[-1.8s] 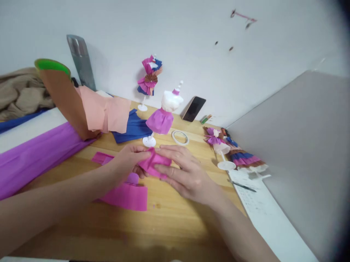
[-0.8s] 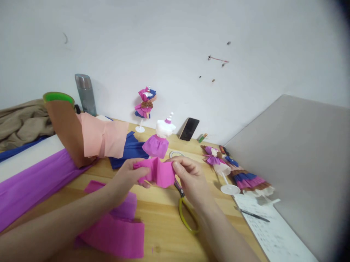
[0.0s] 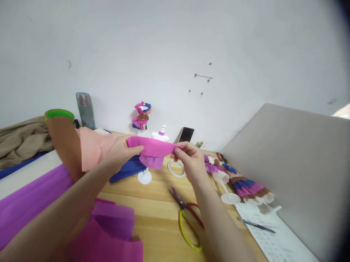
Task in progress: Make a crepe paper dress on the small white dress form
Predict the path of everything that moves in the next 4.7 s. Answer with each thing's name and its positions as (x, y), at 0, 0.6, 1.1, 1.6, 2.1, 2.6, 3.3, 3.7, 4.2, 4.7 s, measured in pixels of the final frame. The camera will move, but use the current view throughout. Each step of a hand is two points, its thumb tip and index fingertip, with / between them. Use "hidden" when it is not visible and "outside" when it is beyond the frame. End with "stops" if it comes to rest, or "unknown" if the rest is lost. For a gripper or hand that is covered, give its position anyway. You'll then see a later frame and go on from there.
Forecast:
pink crepe paper strip: (154, 147) (155, 147) (155, 150) (159, 156) (157, 163) (157, 168) (157, 159) (159, 157) (159, 154) (158, 152)
left hand: (146, 147)/(146, 142) (147, 143)/(145, 145) (141, 147)/(142, 147) (135, 143)/(141, 144) (158, 172)/(156, 152) (152, 172)/(144, 172) (144, 155)/(140, 154) (143, 151)/(141, 152) (145, 152)/(140, 157) (145, 155)/(142, 153)
right hand: (174, 148)/(174, 148) (175, 148)/(177, 151) (176, 151)/(176, 152) (186, 153)/(183, 155) (174, 168)/(175, 169) (173, 166)/(177, 141) (179, 155)/(180, 155) (179, 154)/(182, 154) (179, 153)/(181, 153) (179, 153)/(182, 151)

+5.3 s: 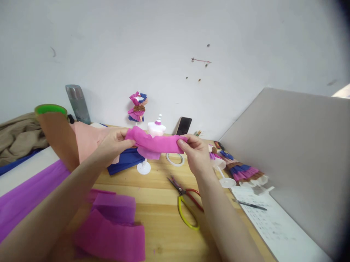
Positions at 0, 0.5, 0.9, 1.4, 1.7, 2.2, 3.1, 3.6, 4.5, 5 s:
left hand: (139, 142)/(142, 140) (142, 144)/(140, 143) (143, 150)/(144, 141) (142, 147)/(142, 139) (141, 147)/(142, 140) (142, 148)/(141, 146) (142, 146)/(141, 140) (142, 142)/(139, 142) (139, 139)/(141, 121) (134, 139)/(139, 125)
right hand: (177, 141)/(178, 142) (178, 140)/(179, 141) (175, 144)/(176, 142) (172, 143)/(173, 144) (172, 143)/(174, 145) (173, 143)/(177, 148) (170, 147)/(172, 147) (171, 146)/(170, 143) (175, 144)/(176, 135) (182, 147)/(181, 129)

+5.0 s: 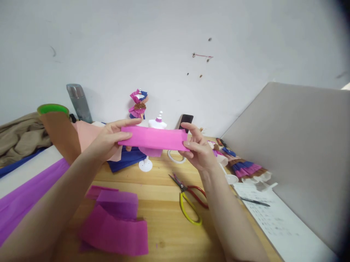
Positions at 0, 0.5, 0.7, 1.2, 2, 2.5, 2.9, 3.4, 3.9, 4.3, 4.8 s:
small white dress form with purple skirt: (151, 151) (151, 151) (151, 151) (151, 151) (151, 151) (151, 151) (151, 151) (156, 141) (154, 141) (153, 141) (152, 143)
left hand: (135, 136)/(140, 122) (133, 139)/(133, 140) (131, 147)/(138, 137) (137, 135)/(135, 133) (135, 128)/(136, 129) (138, 126)/(139, 127) (140, 122)/(141, 125) (143, 121)/(143, 123) (146, 121)/(144, 122) (147, 121)/(145, 123) (150, 122)/(150, 125)
right hand: (183, 143)/(181, 126) (184, 148)/(180, 142) (183, 151)/(180, 140) (178, 139)/(178, 137) (177, 137)/(180, 141) (177, 134)/(179, 137) (172, 130)/(175, 132) (167, 128)/(169, 127) (163, 129)/(165, 128) (161, 131)/(164, 128) (160, 132)/(164, 128)

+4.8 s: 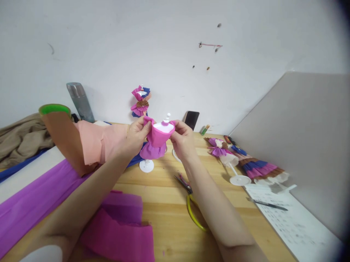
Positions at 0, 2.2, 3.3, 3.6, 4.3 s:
pink crepe paper strip: (160, 137) (156, 140) (157, 171) (158, 163) (161, 139)
left hand: (153, 121)/(153, 123) (149, 121)/(150, 132) (139, 158)/(140, 162) (139, 149)/(138, 152) (145, 125)/(139, 135)
right hand: (165, 131)/(169, 126) (163, 135)/(166, 134) (180, 156)/(178, 159) (181, 152)/(180, 155) (177, 138)/(179, 137)

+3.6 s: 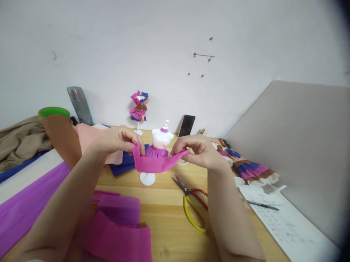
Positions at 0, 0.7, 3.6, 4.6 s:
pink crepe paper strip: (156, 164) (158, 142) (150, 161) (157, 148)
left hand: (139, 151)/(137, 154) (144, 129)/(138, 138) (142, 154)/(141, 161) (149, 140)/(144, 143)
right hand: (177, 154)/(177, 157) (173, 140)/(176, 140) (182, 138)/(178, 136) (168, 143)/(173, 145)

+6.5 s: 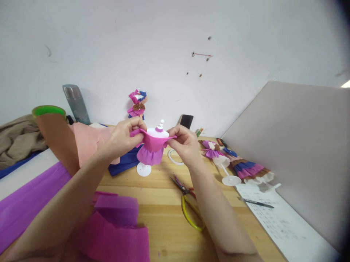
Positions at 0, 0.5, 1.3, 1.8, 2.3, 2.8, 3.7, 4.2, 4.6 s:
pink crepe paper strip: (155, 143) (154, 137) (151, 135) (151, 135) (154, 133) (156, 133) (159, 141) (157, 143) (157, 146)
left hand: (143, 137)/(144, 135) (144, 132)/(142, 129) (137, 129)/(134, 128) (137, 129)/(135, 128) (137, 129)/(137, 130) (141, 130)/(140, 131) (151, 140)/(150, 135) (149, 137)/(149, 137) (148, 141)/(149, 138)
right hand: (167, 141)/(169, 140) (168, 135)/(170, 135) (172, 136)/(173, 137) (172, 135)/(173, 137) (173, 133)/(175, 134) (174, 131)/(176, 133) (175, 134)/(177, 137) (170, 132)/(172, 133) (165, 134)/(169, 136)

